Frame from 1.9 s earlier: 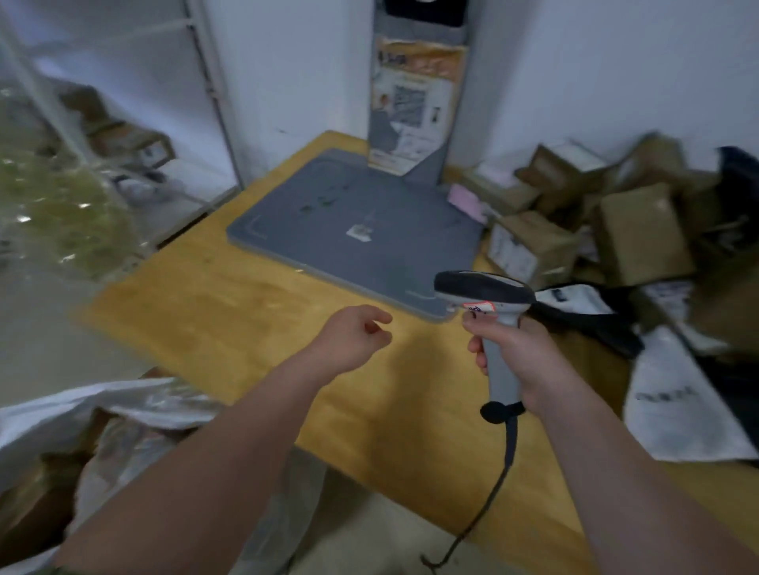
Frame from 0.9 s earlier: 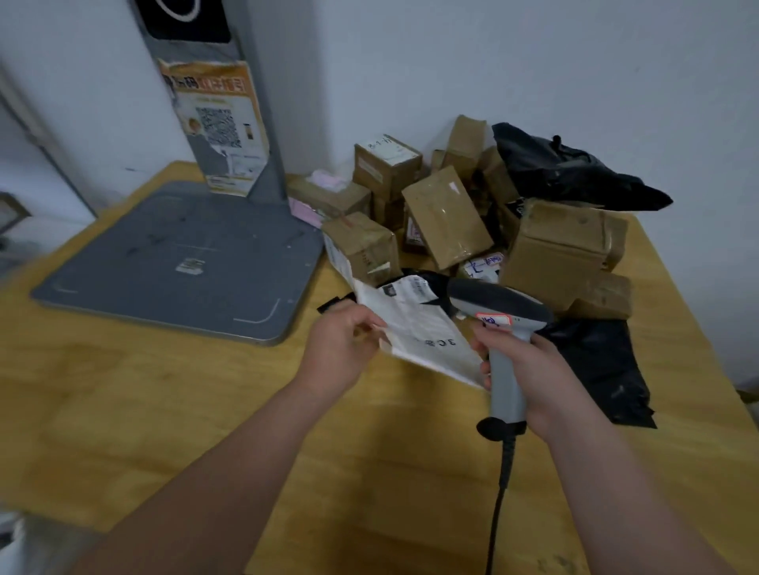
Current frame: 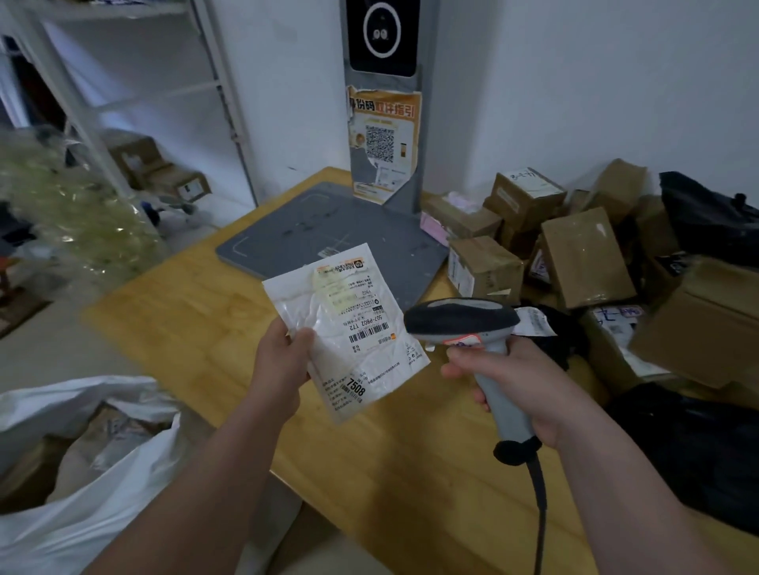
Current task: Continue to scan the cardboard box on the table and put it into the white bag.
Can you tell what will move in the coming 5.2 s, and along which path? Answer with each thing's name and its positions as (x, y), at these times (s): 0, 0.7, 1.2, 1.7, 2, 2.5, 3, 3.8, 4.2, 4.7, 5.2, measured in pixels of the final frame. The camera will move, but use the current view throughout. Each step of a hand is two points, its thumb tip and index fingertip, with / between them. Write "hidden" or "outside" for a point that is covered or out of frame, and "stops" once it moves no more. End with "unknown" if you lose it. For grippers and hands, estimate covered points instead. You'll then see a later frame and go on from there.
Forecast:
gray handheld barcode scanner: (480, 352) (318, 352) (138, 374) (147, 374) (169, 368) (312, 342) (566, 354) (594, 399) (613, 410) (546, 378) (433, 352)
flat white mailer envelope: (347, 330) (211, 348) (3, 425) (84, 445) (111, 435) (112, 425) stops
black plastic parcel with white label: (543, 330) (543, 330) (543, 330) (543, 330) (543, 330) (543, 330) (498, 331) (472, 429) (484, 448) (440, 398) (360, 379)
left hand: (308, 331)/(315, 310) (163, 355)/(170, 339) outside (57, 447)/(66, 440) (57, 431)/(34, 427) (239, 334)/(248, 328) (463, 350)/(474, 335) (482, 383)/(482, 377) (483, 427)/(459, 391) (431, 375)/(422, 358) (337, 363)/(330, 345)
right hand: (445, 348)/(444, 345) (284, 360)/(290, 356) (108, 389)/(119, 390) (123, 388)/(128, 389) (137, 381)/(153, 385) (280, 349)/(292, 349) (533, 345)/(536, 346) (563, 380)/(571, 382) (577, 392)/(585, 393) (510, 370)/(509, 371) (398, 351)/(400, 358)

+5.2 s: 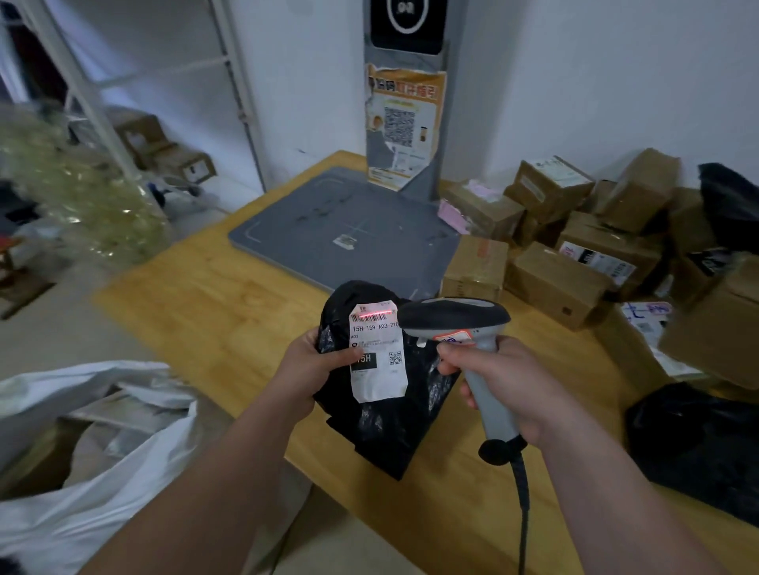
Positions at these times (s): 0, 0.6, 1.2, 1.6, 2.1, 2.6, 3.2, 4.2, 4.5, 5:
gray handheld barcode scanner: (472, 350) (302, 335) (158, 368) (155, 403) (162, 426) (161, 392) (340, 317) (590, 311) (552, 321) (498, 355)
black plastic parcel with white label: (379, 371) (277, 368) (91, 405) (119, 468) (157, 490) (139, 488) hidden hidden hidden (103, 468)
small cardboard box marked 4-3-11: (476, 269) (476, 269) (476, 269) (476, 269) (476, 269) (476, 269) (476, 269) (489, 275) (448, 348) (424, 383)
left hand: (364, 357)/(356, 338) (217, 359)/(212, 342) (18, 397)/outside (64, 440)/(73, 408) (133, 440)/(139, 419) (118, 438)/(124, 432) (271, 305)/(279, 307) (492, 315)/(459, 247) (410, 376)/(440, 318) (407, 363)/(401, 348)
right hand: (434, 348)/(436, 355) (268, 338)/(271, 348) (125, 372)/(138, 383) (129, 405)/(139, 408) (136, 430)/(146, 432) (133, 396)/(146, 396) (313, 311)/(318, 315) (568, 298)/(568, 301) (527, 308)/(527, 316) (474, 344)/(474, 350)

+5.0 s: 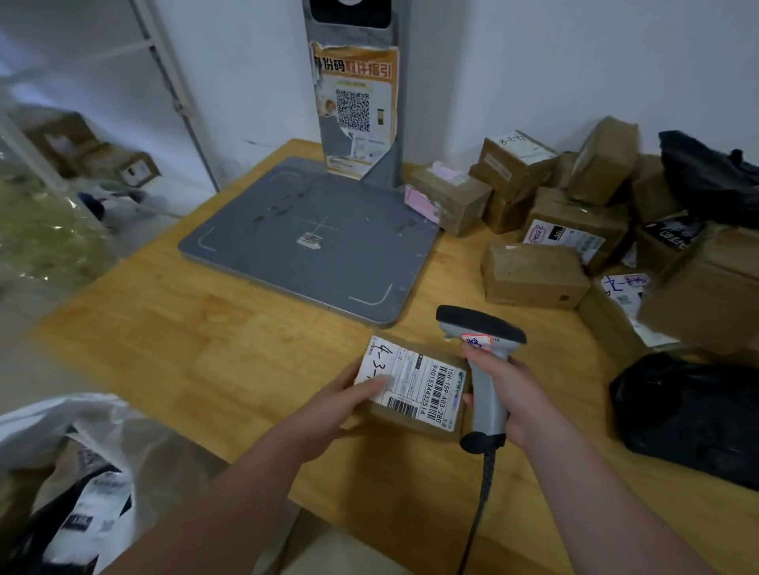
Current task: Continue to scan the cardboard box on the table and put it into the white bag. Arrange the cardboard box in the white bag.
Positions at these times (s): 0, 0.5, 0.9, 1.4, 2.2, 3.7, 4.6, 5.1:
gray handheld barcode scanner: (484, 353) (394, 349) (334, 372) (282, 398) (242, 419) (102, 471) (189, 488) (176, 491)
small cardboard box marked 4-3-11: (410, 389) (279, 378) (202, 356) (183, 389) (155, 395) outside stops
large white woven bag: (101, 492) (101, 492) (101, 492) (101, 492) (101, 492) (103, 516) (107, 514) (100, 514)
left hand: (390, 373)/(382, 354) (248, 360)/(252, 345) (191, 383)/(197, 358) (149, 379)/(164, 373) (113, 384)/(130, 384) outside outside outside
right hand: (458, 344)/(458, 350) (360, 346)/(364, 340) (302, 375)/(305, 374) (274, 431)/(289, 420) (236, 459)/(253, 442) (76, 496)/(98, 483) (165, 497)/(182, 490) (147, 511)/(157, 499)

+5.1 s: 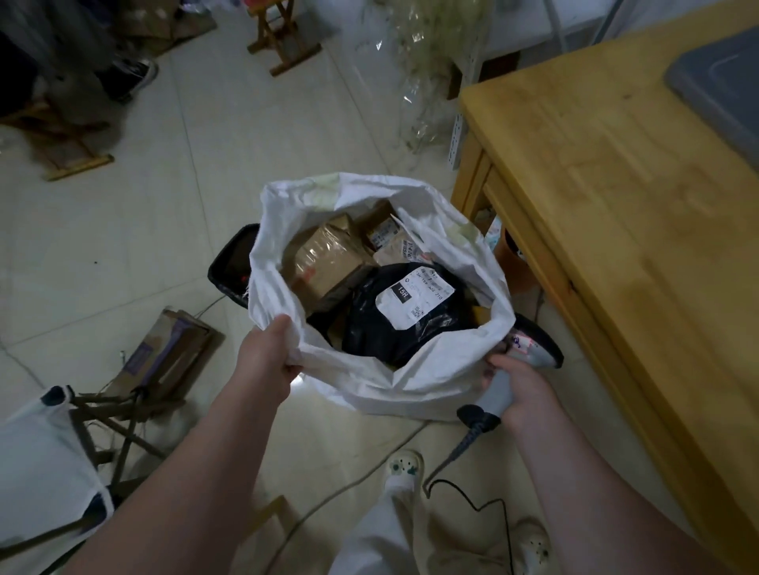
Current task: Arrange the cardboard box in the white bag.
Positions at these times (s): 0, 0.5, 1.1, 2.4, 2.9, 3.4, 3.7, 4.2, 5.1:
gray handheld barcode scanner: (516, 362) (498, 366) (594, 249) outside stops
large white woven bag: (379, 296) (374, 311) (401, 325) (453, 327) (444, 320) (388, 285) (384, 289) (374, 267) (388, 318)
left hand: (287, 317)/(282, 321) (267, 334)/(269, 347) (267, 308)/(273, 307) (356, 316)/(356, 313) (350, 340)/(350, 336) (335, 212)/(329, 222) (314, 212)/(320, 209) (303, 213)/(286, 187) (289, 297)/(257, 274)
right hand: (484, 359)/(485, 349) (466, 354)/(467, 350) (542, 278)/(568, 262) outside (528, 306)/(534, 281) (449, 232)/(459, 224) (457, 244)/(471, 245) (454, 212)/(448, 192) (500, 172)/(484, 132)

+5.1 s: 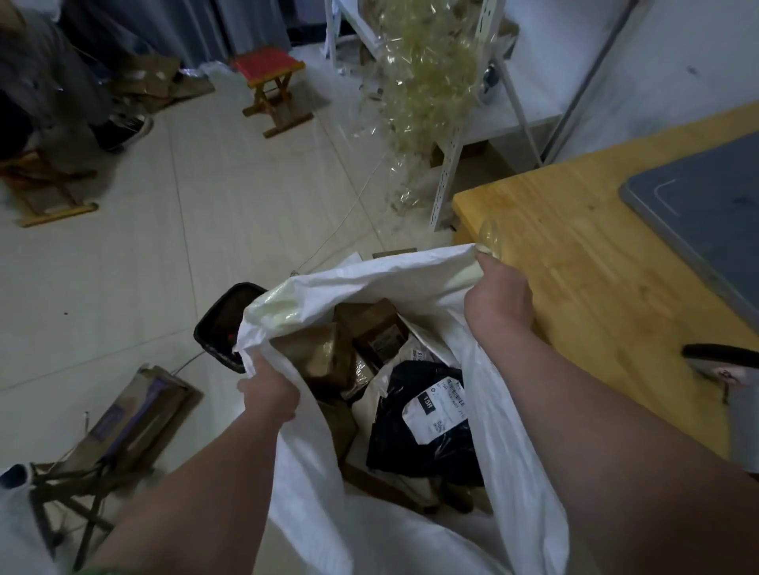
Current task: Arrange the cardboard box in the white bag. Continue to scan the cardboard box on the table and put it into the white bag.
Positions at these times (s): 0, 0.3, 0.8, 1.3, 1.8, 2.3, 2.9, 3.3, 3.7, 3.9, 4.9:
gray handheld barcode scanner: (735, 385) (735, 385) (735, 385) (735, 385) (735, 385) (735, 385) (735, 385) (735, 385) (731, 373) (712, 384) hidden
large white woven bag: (397, 409) (405, 409) (410, 407) (395, 389) (376, 371) (389, 369) (406, 379) (408, 379) (397, 315) stops
left hand: (291, 374)/(259, 350) (324, 408)/(284, 375) (266, 330)/(253, 297) (231, 302)/(245, 288) (248, 396)/(238, 342) (246, 386)/(231, 338) (250, 420)/(231, 372) (331, 381)/(316, 346) (526, 317)/(526, 311) (622, 324)/(621, 310) outside
right hand: (497, 279)/(481, 241) (506, 275)/(491, 241) (507, 273)/(492, 232) (563, 271)/(551, 262) (477, 314)/(465, 277) (515, 404)/(508, 407) (582, 408)/(560, 399) (583, 411)/(541, 373) (735, 407)/(727, 382) (732, 451)/outside unknown

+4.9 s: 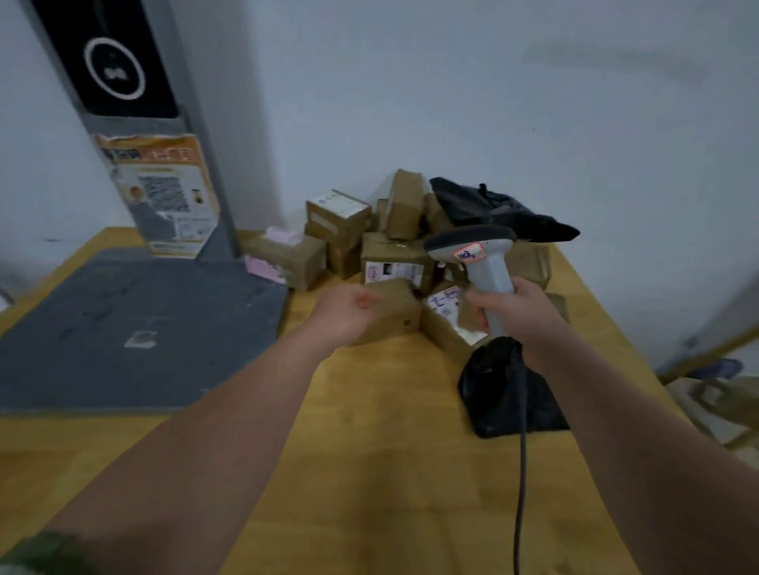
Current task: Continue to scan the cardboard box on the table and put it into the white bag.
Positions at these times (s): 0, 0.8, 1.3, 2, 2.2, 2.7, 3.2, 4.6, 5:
gray handheld barcode scanner: (483, 270) (523, 262) (404, 306) (188, 365) (139, 395) (35, 445) outside (316, 324) (426, 298)
cardboard box with red-bordered sticker: (516, 270) (489, 259) (325, 337) outside outside outside outside hidden hidden
plain oblong taped cardboard box: (389, 308) (389, 308) (389, 308) (389, 308) (389, 308) (389, 308) (389, 308) (389, 308) (372, 312)
left hand: (377, 308)/(381, 298) (499, 270)/(430, 254) (317, 374)/(289, 347) outside outside outside outside (189, 331)/(189, 319) (352, 316)/(344, 285)
right hand: (463, 299)/(473, 296) (513, 266)/(506, 262) (400, 301)/(392, 303) (114, 424)/(121, 394) (57, 474)/(54, 436) outside outside (264, 351)/(277, 345) (402, 310)/(412, 303)

